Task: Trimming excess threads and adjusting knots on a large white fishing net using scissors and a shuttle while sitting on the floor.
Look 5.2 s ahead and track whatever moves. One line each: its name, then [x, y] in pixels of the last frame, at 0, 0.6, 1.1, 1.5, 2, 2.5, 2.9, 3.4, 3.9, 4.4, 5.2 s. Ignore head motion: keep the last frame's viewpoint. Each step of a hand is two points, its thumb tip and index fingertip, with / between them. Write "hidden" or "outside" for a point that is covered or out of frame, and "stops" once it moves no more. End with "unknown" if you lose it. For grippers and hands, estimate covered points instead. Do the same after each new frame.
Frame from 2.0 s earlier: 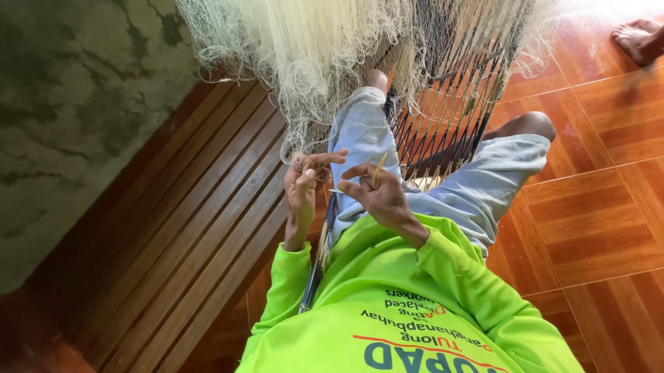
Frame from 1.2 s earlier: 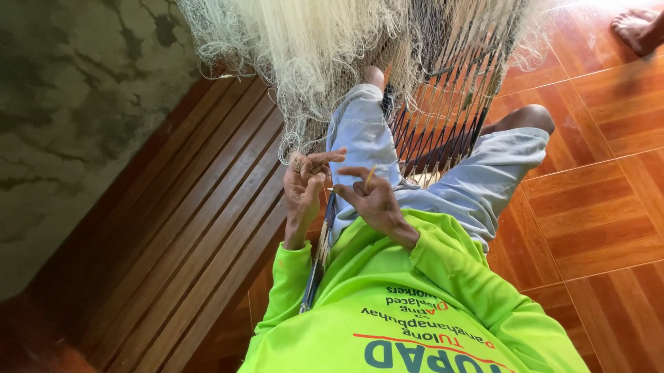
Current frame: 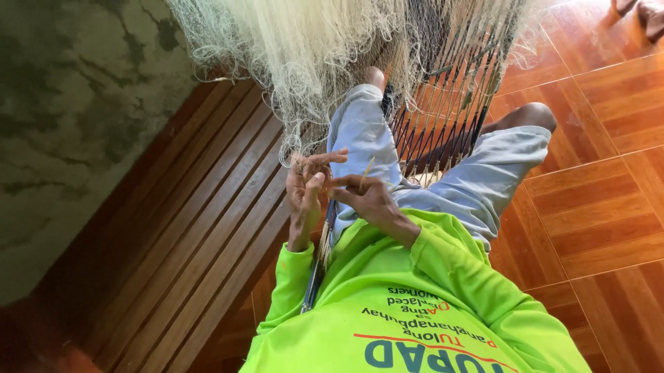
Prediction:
yellow netting shuttle: [366, 174] [380, 213] [392, 184] [388, 134] [356, 176] [360, 166] [360, 165] [349, 170] [337, 178] [331, 186] [400, 179]
left hand: [320, 169]/[331, 163] [336, 164]/[331, 157] [320, 154]/[331, 168] [328, 161]/[338, 175] [326, 160]/[332, 171] [327, 160]/[333, 173] [329, 159]/[336, 172] [333, 162]/[338, 175] [344, 171]/[343, 171] [347, 172]/[347, 172] [332, 168]/[339, 172]
right hand: [331, 194]/[331, 186] [336, 212]/[332, 208] [356, 181]/[355, 177] [363, 133]/[362, 129] [374, 180]/[365, 172] [379, 170]/[369, 166] [379, 169]/[371, 165] [364, 174]/[361, 161] [335, 187]/[335, 149] [341, 184]/[329, 173] [393, 170]/[382, 165]

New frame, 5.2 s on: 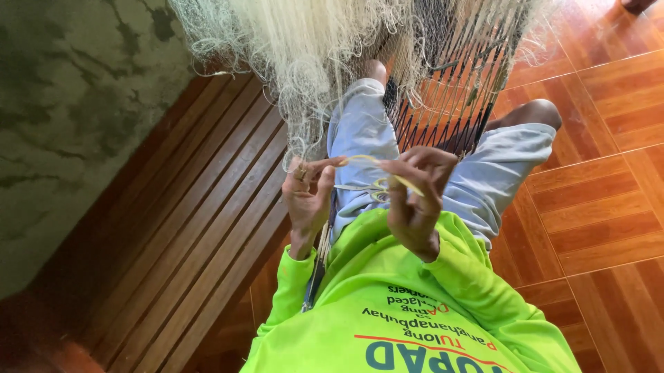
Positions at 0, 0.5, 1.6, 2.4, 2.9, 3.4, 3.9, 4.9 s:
yellow netting shuttle: [398, 178] [402, 158] [352, 247] [335, 262] [333, 263] [397, 192] [477, 186] [369, 147]
large white fishing net: [320, 45] [312, 51] [319, 48] [318, 53] [317, 51] [308, 53] stops
left hand: [330, 166]/[337, 171] [310, 165]/[314, 182] [305, 164]/[302, 178] [330, 162]/[306, 176] [325, 158]/[305, 178] [294, 158]/[289, 178] [293, 162]/[305, 173] [301, 171]/[306, 182]
right hand: [392, 169]/[380, 164] [402, 167]/[393, 161] [356, 246]/[339, 242] [348, 261]/[333, 258] [348, 258]/[338, 258] [384, 191]/[378, 189] [487, 194]/[473, 210] [381, 151]/[378, 157]

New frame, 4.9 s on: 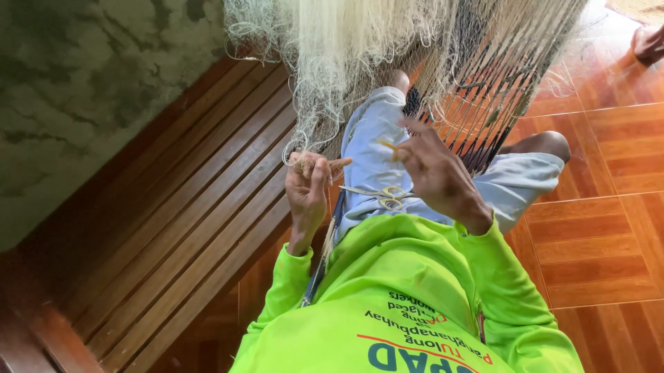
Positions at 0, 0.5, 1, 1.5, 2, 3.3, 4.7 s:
yellow netting shuttle: [392, 147] [430, 220] [418, 157] [377, 166] [363, 159] [351, 166] [396, 228]
left hand: [321, 162]/[324, 174] [327, 166]/[318, 172] [338, 171]/[323, 168] [339, 157]/[324, 173] [342, 157]/[326, 173] [334, 161]/[336, 181] [335, 166]/[331, 169]
right hand: [404, 152]/[399, 159] [439, 211]/[431, 229] [435, 169]/[433, 163] [397, 167]/[391, 166] [387, 156]/[377, 155] [369, 170]/[355, 160] [387, 191]/[364, 187]

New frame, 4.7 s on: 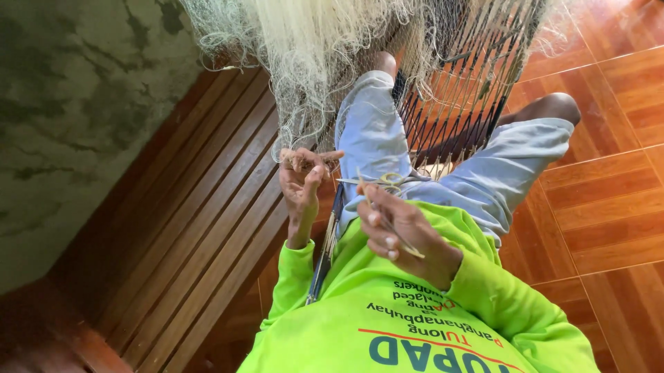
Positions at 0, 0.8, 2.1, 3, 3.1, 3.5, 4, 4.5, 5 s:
yellow netting shuttle: [388, 223] [358, 229] [383, 196] [387, 193] [397, 193] [429, 190] [381, 197] [376, 234] [368, 252]
left hand: [321, 167]/[318, 170] [345, 164]/[319, 161] [333, 165]/[321, 158] [325, 164]/[313, 167] stops
right hand: [375, 187]/[353, 185] [360, 207]/[348, 202] [388, 178]/[372, 163] [402, 191]/[384, 178] [410, 193]/[391, 181] [450, 195]/[436, 183] [366, 201]/[347, 192] [353, 229]/[333, 222] [344, 244]/[319, 229]

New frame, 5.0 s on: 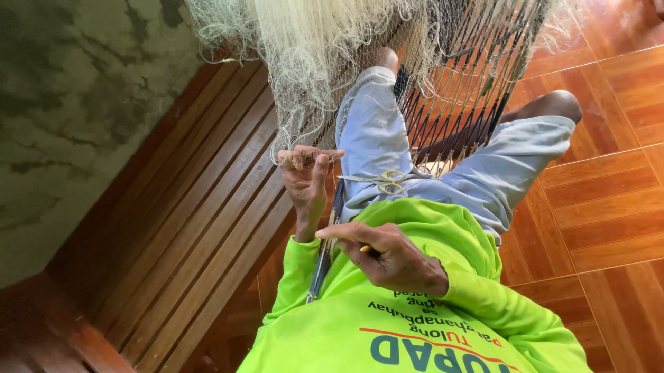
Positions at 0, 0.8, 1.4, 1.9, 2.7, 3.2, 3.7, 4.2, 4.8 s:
yellow netting shuttle: [367, 249] [358, 264] [350, 270] [352, 267] [356, 217] [354, 184] [353, 155] stops
left hand: [321, 156]/[308, 158] [326, 155]/[316, 158] [336, 160]/[314, 163] [335, 160]/[314, 165] [318, 151]/[310, 159] [316, 148]/[304, 160] [321, 154]/[309, 165] [325, 156]/[310, 163] [329, 156]/[311, 164]
right hand: [343, 240]/[318, 225] [335, 260]/[307, 249] [345, 278]/[309, 268] [342, 274]/[315, 269] [348, 220]/[330, 185] [406, 212]/[378, 198] [372, 156]/[365, 155] [362, 157]/[357, 151] [364, 156]/[358, 154]

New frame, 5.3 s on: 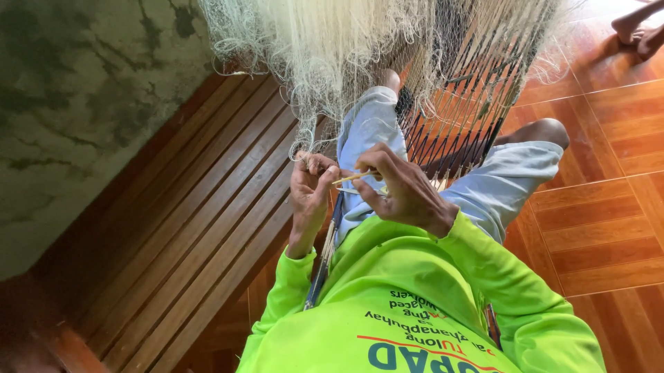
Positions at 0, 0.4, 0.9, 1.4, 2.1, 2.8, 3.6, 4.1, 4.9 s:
yellow netting shuttle: [353, 177] [356, 182] [379, 215] [387, 188] [369, 245] [366, 275] [355, 281] [389, 167] [403, 163]
right hand: [358, 183]/[360, 168] [345, 181]/[338, 179] [374, 224]/[365, 230] [379, 193]/[366, 176] [358, 246]/[338, 241] [361, 275]/[333, 265] [361, 283]/[334, 274] [372, 163]/[358, 163] [384, 151]/[382, 149]

